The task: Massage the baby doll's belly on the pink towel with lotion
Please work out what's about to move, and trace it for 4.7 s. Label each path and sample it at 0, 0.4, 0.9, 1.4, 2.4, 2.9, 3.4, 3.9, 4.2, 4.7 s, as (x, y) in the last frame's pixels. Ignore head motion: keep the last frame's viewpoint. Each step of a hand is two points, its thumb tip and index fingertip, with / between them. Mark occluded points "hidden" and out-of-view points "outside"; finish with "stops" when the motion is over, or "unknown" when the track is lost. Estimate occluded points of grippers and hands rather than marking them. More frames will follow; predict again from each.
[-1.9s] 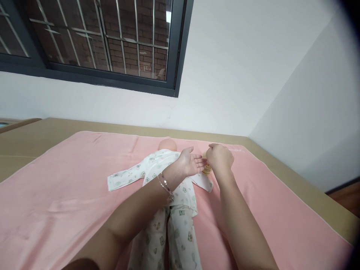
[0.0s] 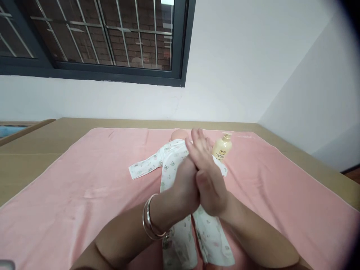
left hand: (206, 147)/(211, 139) (188, 150)/(194, 138) (195, 157)/(196, 143) (197, 149)/(191, 126) (175, 142)/(180, 142) (174, 144)/(178, 143) (174, 144)/(177, 143) (174, 146)/(178, 144) (174, 146)/(178, 144) (177, 149)/(178, 145)
right hand: (199, 170)/(189, 136) (199, 198)/(199, 144) (210, 193)/(199, 141) (206, 194)/(183, 150) (182, 148)/(178, 142) (183, 151)/(181, 144) (185, 149)/(183, 143) (184, 152)/(184, 145) (180, 158)/(174, 150) (184, 156)/(182, 148)

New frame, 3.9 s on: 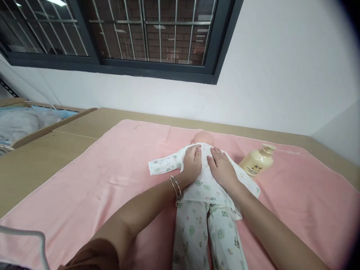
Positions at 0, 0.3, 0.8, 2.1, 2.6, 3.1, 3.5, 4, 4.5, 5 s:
left hand: (199, 148)/(203, 147) (199, 148)/(203, 146) (201, 152)/(203, 147) (202, 151)/(201, 146) (204, 154)/(203, 147) (204, 157)/(202, 151) (202, 152)/(200, 146) (205, 159)/(203, 156) (207, 155)/(202, 155) (205, 155)/(202, 148)
right hand: (209, 157)/(209, 148) (203, 162)/(197, 152) (208, 162)/(206, 152) (208, 155)/(210, 146) (209, 156)/(210, 146) (211, 158)/(209, 148) (206, 165)/(204, 154) (211, 156)/(211, 146) (211, 162)/(210, 163) (211, 156)/(211, 147)

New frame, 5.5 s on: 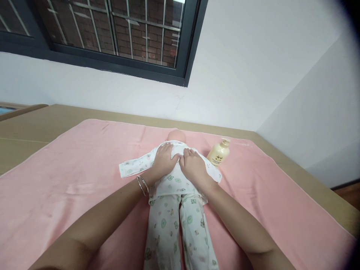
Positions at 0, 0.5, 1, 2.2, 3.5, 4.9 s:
left hand: (177, 154)/(173, 145) (177, 158)/(175, 158) (177, 155)/(174, 155) (175, 152)/(175, 146) (176, 152)/(176, 146) (169, 150)/(174, 147)
right hand: (181, 156)/(183, 149) (184, 153)/(182, 150) (182, 159)/(181, 158) (182, 160)/(179, 156) (184, 155)/(182, 146) (177, 162)/(172, 151)

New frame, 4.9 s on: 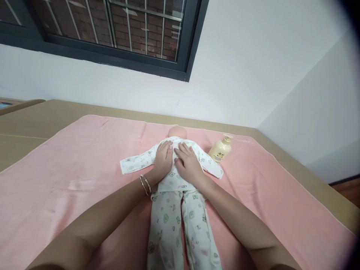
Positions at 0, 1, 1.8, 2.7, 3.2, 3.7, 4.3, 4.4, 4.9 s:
left hand: (171, 146)/(175, 143) (208, 175)/(207, 182) (212, 176)/(197, 195) (212, 179)/(196, 192) (216, 180)/(204, 189) (213, 181)/(205, 189) (211, 178)/(205, 184) (212, 177)/(207, 182) (237, 159)/(229, 173)
right hand: (178, 158)/(174, 148) (224, 138)/(202, 135) (232, 145)/(200, 138) (230, 150)/(213, 146) (232, 154)/(215, 153) (228, 152)/(214, 153) (210, 157)/(203, 151) (212, 157)/(206, 151) (250, 144)/(249, 130)

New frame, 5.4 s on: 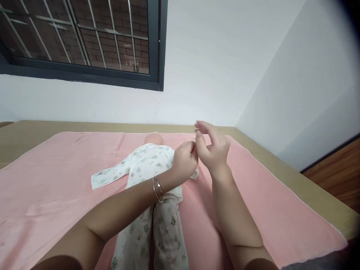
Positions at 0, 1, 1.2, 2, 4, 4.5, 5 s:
left hand: (195, 147)/(196, 154) (177, 128)/(188, 135) (178, 129)/(189, 135) (129, 139)/(145, 138) (17, 154)/(52, 110) (115, 168)/(120, 145) unknown
right hand: (204, 133)/(199, 123) (200, 140)/(196, 141) (200, 140)/(195, 138) unknown

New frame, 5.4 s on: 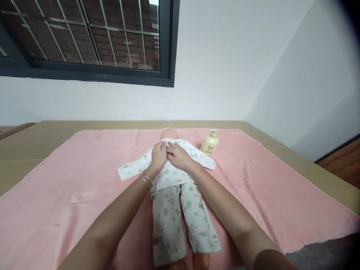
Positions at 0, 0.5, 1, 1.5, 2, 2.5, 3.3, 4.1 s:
left hand: (164, 140)/(169, 142) (161, 143)/(166, 143) (161, 144)/(167, 143) (164, 145)/(168, 144) (164, 148)/(167, 143) (167, 150)/(168, 145) (172, 152)/(172, 147) (171, 147)/(171, 143)
right hand: (169, 152)/(161, 148) (167, 153)/(168, 145) (168, 154)/(167, 145) (170, 151)/(166, 145) (178, 149)/(172, 146) (178, 149)/(179, 142) (177, 149)/(178, 142) (176, 150)/(177, 145)

